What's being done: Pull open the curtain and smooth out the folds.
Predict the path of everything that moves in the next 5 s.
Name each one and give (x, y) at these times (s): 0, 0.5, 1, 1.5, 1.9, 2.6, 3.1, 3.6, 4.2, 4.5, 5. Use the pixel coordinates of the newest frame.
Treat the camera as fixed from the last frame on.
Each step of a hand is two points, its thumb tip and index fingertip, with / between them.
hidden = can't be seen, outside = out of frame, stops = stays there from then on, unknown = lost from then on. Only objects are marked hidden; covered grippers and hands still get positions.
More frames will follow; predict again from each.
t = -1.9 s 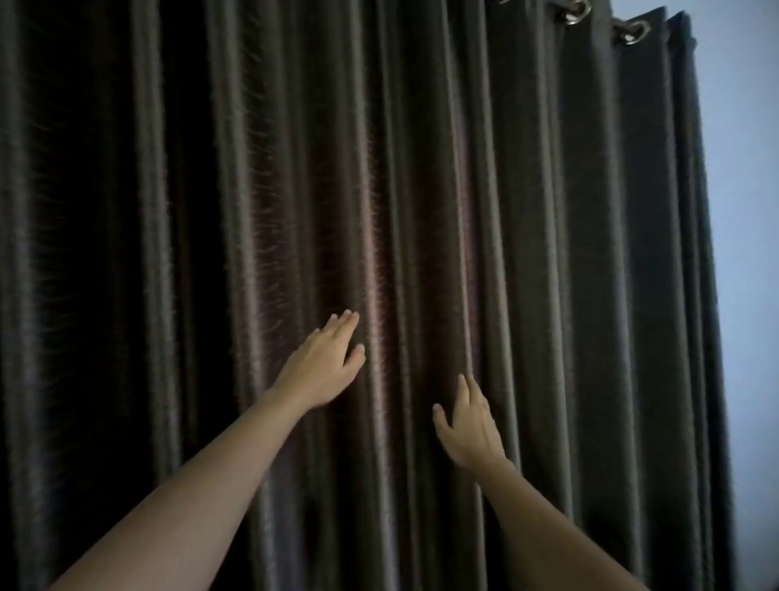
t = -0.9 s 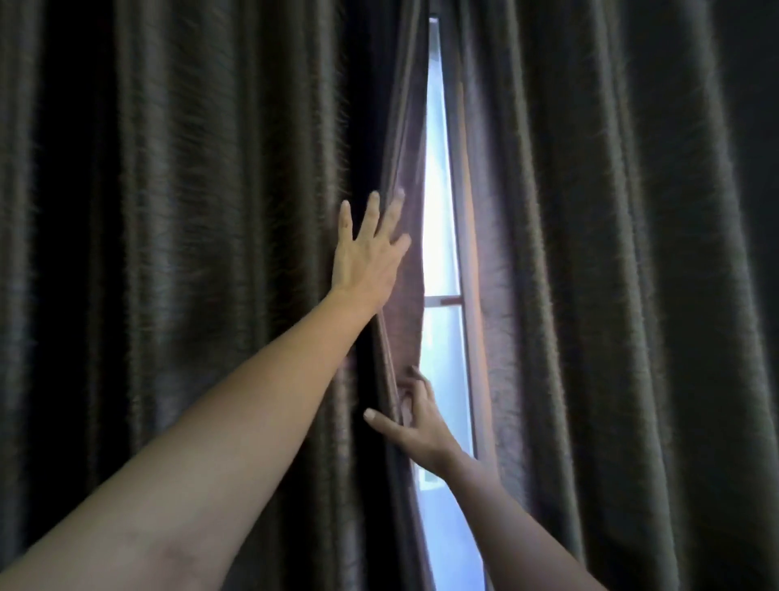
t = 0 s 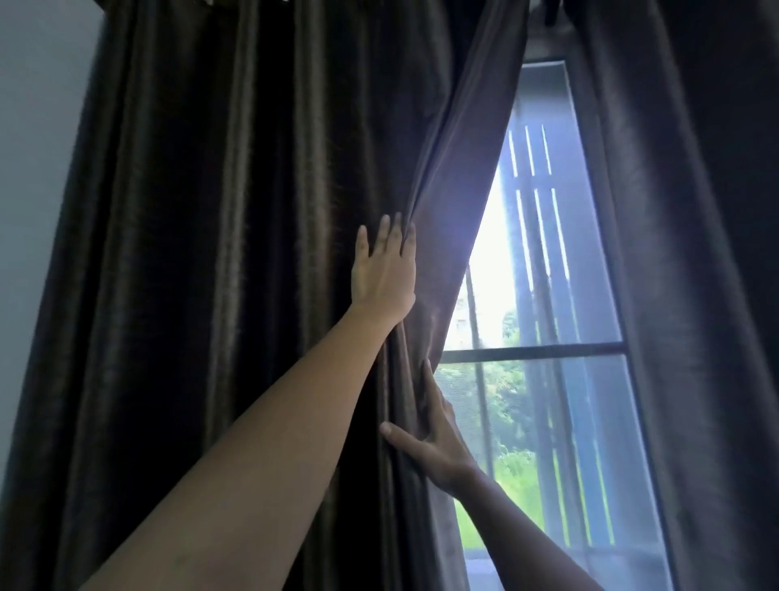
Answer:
dark brown curtain panel: (256, 292) (134, 288) (103, 270) (86, 265) (48, 277) (31, 289) (69, 312) (237, 348) hidden hidden hidden
dark brown curtain panel: (700, 280) (700, 280) (700, 280) (700, 280) (700, 280) (700, 280) (700, 280) (700, 280) (700, 280) outside outside
left hand: (394, 272)/(400, 213) (254, 268)/(247, 202) (211, 254)/(208, 216) (137, 234)/(129, 185) (40, 237)/(31, 188) (39, 257)/(33, 200) (194, 268)/(164, 220) (538, 319)/(501, 271) (770, 294)/(665, 245) (768, 281)/(697, 231) outside
right hand: (370, 427)/(417, 357) (183, 422)/(265, 360) (123, 429)/(203, 354) (77, 417)/(148, 343) outside/(71, 346) outside/(66, 368) (235, 383)/(282, 350) (654, 450)/(712, 403) (710, 432)/outside (753, 419)/outside outside

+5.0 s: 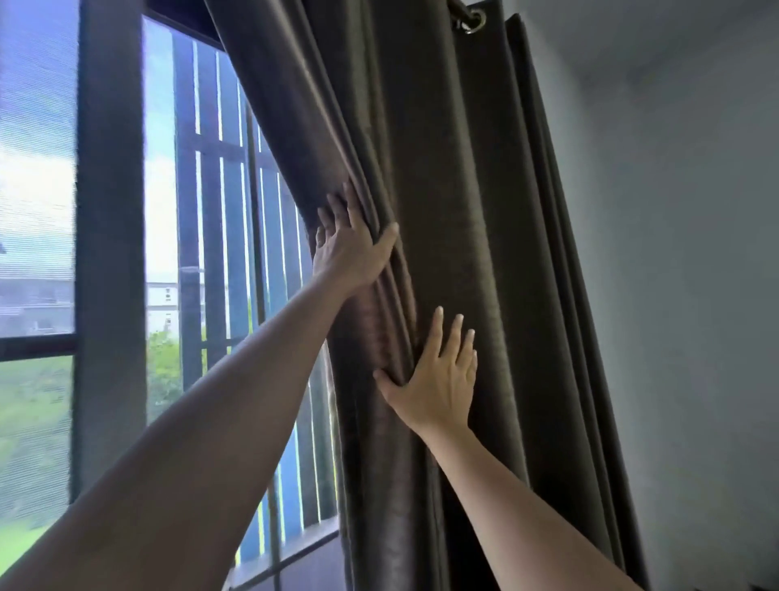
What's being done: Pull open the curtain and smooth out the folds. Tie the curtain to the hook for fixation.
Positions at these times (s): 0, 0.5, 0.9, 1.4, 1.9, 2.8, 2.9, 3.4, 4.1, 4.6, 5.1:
dark brown curtain panel: (463, 292) (495, 286) (532, 291) (578, 288) (589, 297) (611, 309) (607, 331) (604, 389) (609, 418) (616, 424) (626, 427)
left hand: (396, 223)/(345, 182) (440, 234)/(415, 203) (489, 236)/(471, 215) (554, 242)/(536, 222) (567, 251)/(549, 237) (569, 348)/(544, 321) (566, 357)/(541, 330) (548, 444)/(527, 416) (532, 496)/(511, 470) (544, 490)/(524, 470) (543, 499)/(528, 484)
right hand: (380, 362)/(446, 304) (438, 353)/(496, 300) (502, 337)/(570, 294) (562, 323)/(611, 287) (570, 329)/(606, 291) (574, 351)/(560, 345) (576, 353)/(557, 350) (585, 404)/(570, 398) (564, 458)/(577, 414) (547, 428)/(550, 398) (571, 531)/(552, 502)

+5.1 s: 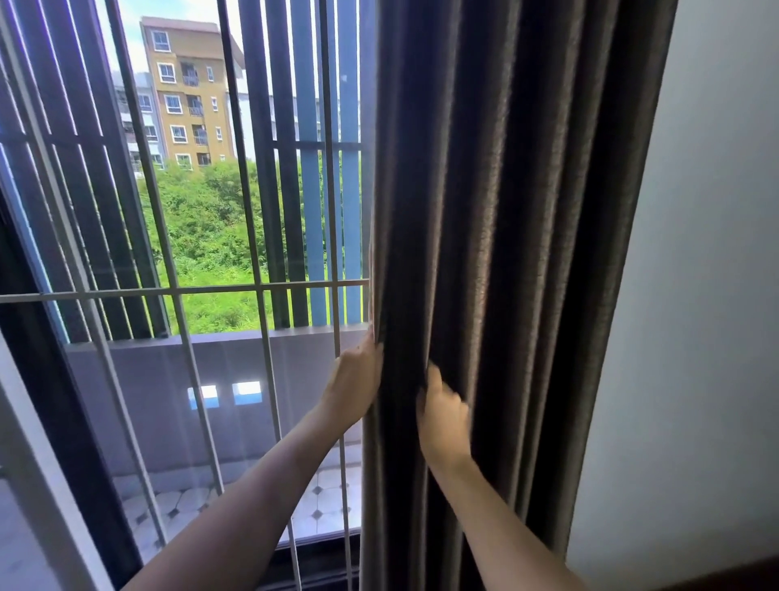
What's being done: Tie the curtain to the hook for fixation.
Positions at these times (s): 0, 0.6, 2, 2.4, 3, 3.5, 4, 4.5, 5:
dark brown curtain panel: (493, 292) (490, 325) (490, 327) (481, 326) (483, 324) (491, 325) (486, 324) (490, 317) (493, 318)
left hand: (379, 343)/(382, 325) (433, 347)/(409, 373) (446, 358)/(412, 377) (414, 353)/(400, 373) (414, 355)/(395, 373) (444, 353)/(428, 375) (425, 357)/(407, 372) (431, 358)/(413, 371) (450, 354)/(426, 372)
right hand: (425, 389)/(425, 357) (405, 439)/(402, 399) (403, 434)/(400, 429) (451, 358)/(459, 341) (444, 403)/(445, 372) (431, 429)/(425, 383) (492, 332)/(516, 306) (457, 391)/(453, 361) (438, 423)/(426, 402)

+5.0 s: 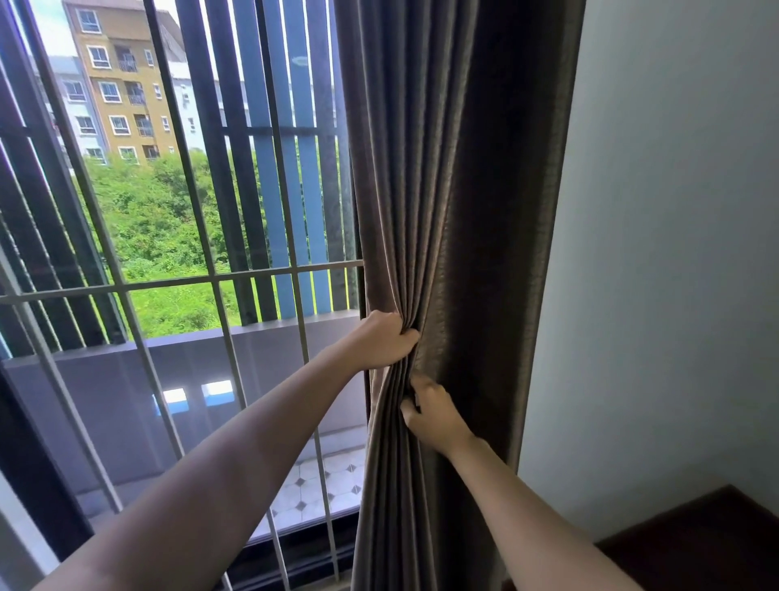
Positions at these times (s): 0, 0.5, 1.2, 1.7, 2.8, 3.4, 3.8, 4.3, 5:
dark brown curtain panel: (453, 292) (448, 293) (417, 290) (420, 289) (399, 273) (406, 278) (415, 287) (425, 284) (430, 281)
left hand: (413, 330)/(390, 350) (408, 332)/(386, 344) (416, 329)/(398, 340) (442, 334)/(410, 344) (373, 353)/(355, 357) (373, 327)/(362, 339) (397, 324)/(384, 329) (426, 314)/(411, 338) (430, 308)/(423, 328)
right hand: (406, 399)/(394, 379) (461, 335)/(473, 304) (440, 394)/(424, 381) (423, 394)/(414, 392) (405, 349)/(386, 337) (439, 337)/(420, 328) (431, 347)/(408, 340) (430, 340)/(423, 320) (385, 360)/(423, 331)

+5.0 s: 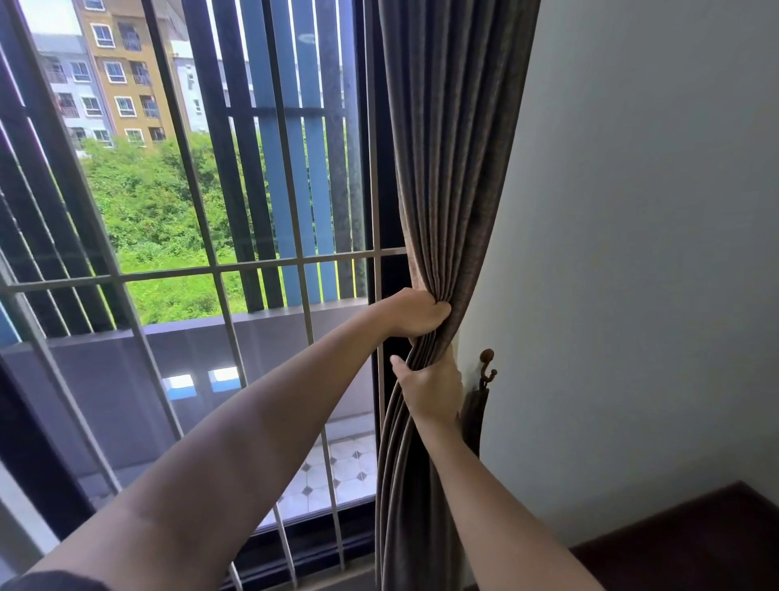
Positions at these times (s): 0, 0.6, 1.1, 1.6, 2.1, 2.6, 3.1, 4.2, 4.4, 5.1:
dark brown curtain panel: (444, 274) (451, 286) (538, 298) (546, 289) (545, 297) (484, 285) (445, 288) (422, 291) stops
brown fabric curtain tieback: (473, 426) (473, 426) (473, 426) (477, 455) (436, 448) (353, 410) (350, 424) (444, 398) (446, 392) (460, 392)
left hand: (444, 303)/(435, 324) (447, 318)/(442, 329) (465, 388)/(462, 395) (484, 398)/(479, 405) (466, 400)/(454, 406) (402, 378)/(383, 383) (385, 388)/(363, 392) (479, 407)/(476, 426) (483, 406)/(476, 416) (461, 398)/(430, 384)
right hand: (394, 357)/(436, 326) (441, 367)/(456, 335) (524, 358)/(533, 342) (535, 339)/(541, 332) (532, 340)/(542, 330) (476, 359)/(477, 354) (425, 354)/(434, 345) (414, 340)/(427, 337) (417, 340)/(428, 334) (410, 332)/(416, 329)

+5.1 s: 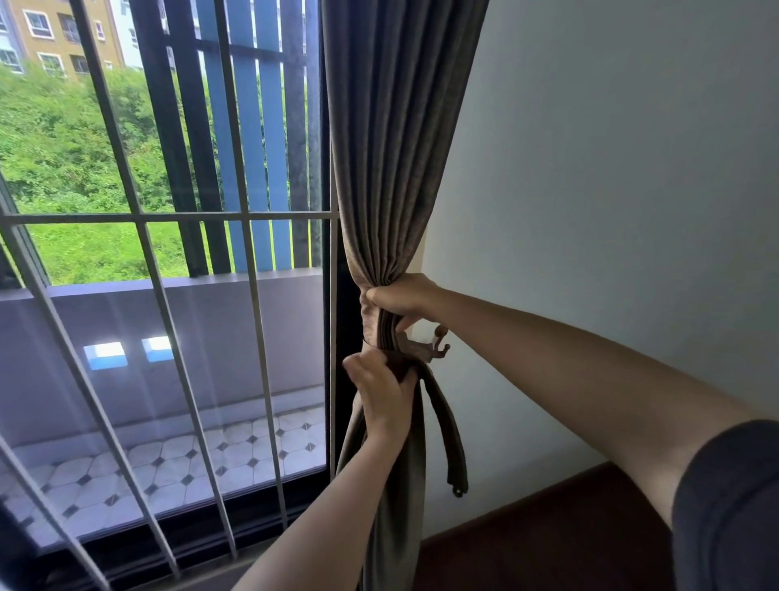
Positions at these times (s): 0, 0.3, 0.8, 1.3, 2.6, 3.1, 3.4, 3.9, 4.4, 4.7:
dark brown curtain panel: (380, 256) (378, 254) (376, 268) (380, 278) (412, 277) (420, 282) (427, 280) stops
brown fabric curtain tieback: (414, 366) (412, 356) (399, 357) (415, 365) (401, 377) (412, 384) (417, 386) stops
left hand: (414, 371)/(384, 357) (416, 354)/(370, 351) (389, 357)/(369, 359) (392, 365)/(374, 362) (382, 383)/(396, 371) (397, 378)/(381, 369) (403, 379)/(393, 361) (399, 380)/(393, 359) (403, 381)/(389, 331) (405, 381)/(389, 354)
right hand: (366, 302)/(372, 300) (368, 305)/(369, 311) (404, 338)/(397, 337) (443, 371)/(436, 362) (381, 359)/(378, 346) (394, 365)/(385, 354) (397, 368)/(389, 356) stops

